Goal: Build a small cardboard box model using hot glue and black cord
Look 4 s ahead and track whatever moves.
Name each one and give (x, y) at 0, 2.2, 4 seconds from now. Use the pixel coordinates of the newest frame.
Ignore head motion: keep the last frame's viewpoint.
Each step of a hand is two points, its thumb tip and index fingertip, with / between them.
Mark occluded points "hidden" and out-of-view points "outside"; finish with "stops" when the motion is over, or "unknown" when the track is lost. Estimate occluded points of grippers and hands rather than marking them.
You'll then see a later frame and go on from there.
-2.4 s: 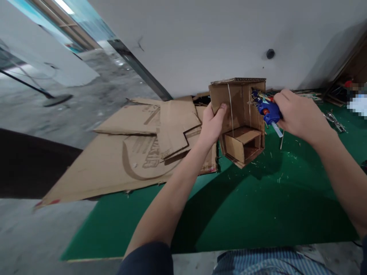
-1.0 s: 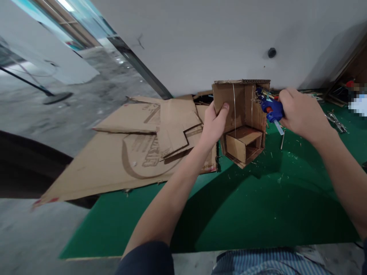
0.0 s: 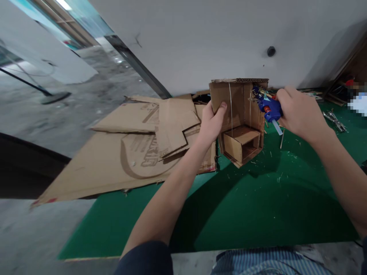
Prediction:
right hand: (279, 113)/(277, 104) (277, 110)/(276, 103) (271, 116)/(270, 111)

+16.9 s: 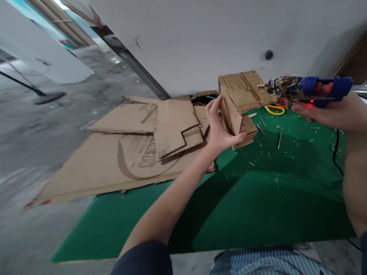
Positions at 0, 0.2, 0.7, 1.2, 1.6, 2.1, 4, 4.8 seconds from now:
small cardboard box model: (242, 105) (247, 107) (241, 106) (242, 106) (242, 106) (241, 105) (245, 106) (257, 117)
blue hot glue gun: (313, 89) (318, 93) (317, 102) (317, 102) (319, 102) hidden hidden (316, 91)
left hand: (246, 138)/(222, 96) (246, 143)/(225, 99) (241, 146)/(221, 102) (242, 142)/(222, 98) (244, 138)/(223, 97) (240, 146)/(219, 101) (242, 148)/(221, 102) (243, 158)/(231, 112)
right hand: (287, 107)/(300, 112) (296, 116)/(295, 113) (309, 126)/(298, 124) (301, 126)/(292, 118) (298, 128)/(302, 110) unknown

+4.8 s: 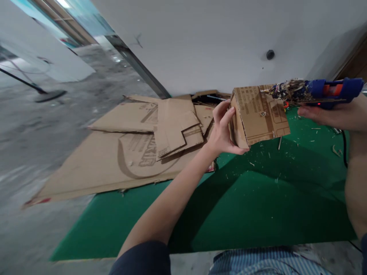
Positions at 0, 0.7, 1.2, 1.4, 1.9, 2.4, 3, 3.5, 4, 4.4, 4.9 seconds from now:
small cardboard box model: (258, 117) (259, 117) (260, 118) (258, 117) (261, 120) (243, 108) (247, 134) (246, 135) (246, 136) stops
blue hot glue gun: (318, 92) (321, 90) (322, 90) (322, 91) (322, 90) (324, 70) (304, 88) (296, 97) (295, 98) (290, 101) (289, 102)
left hand: (243, 158)/(231, 111) (243, 160)/(232, 112) (242, 159)/(235, 111) (243, 155)/(238, 109) (243, 156)/(239, 111) (228, 113)/(226, 105) (236, 112)/(234, 108) (235, 113)/(236, 110) (235, 114)/(237, 111) (234, 116)/(235, 113) (234, 117)/(235, 112)
right hand: (294, 113)/(295, 110) (295, 112)/(293, 107) (297, 112)/(294, 106) (294, 114)/(298, 109) (294, 112)/(295, 107) (300, 91)/(301, 93) (274, 109)/(285, 110) (272, 113)/(283, 120) (270, 116)/(282, 118) (269, 120)/(278, 120) (267, 122)/(278, 121)

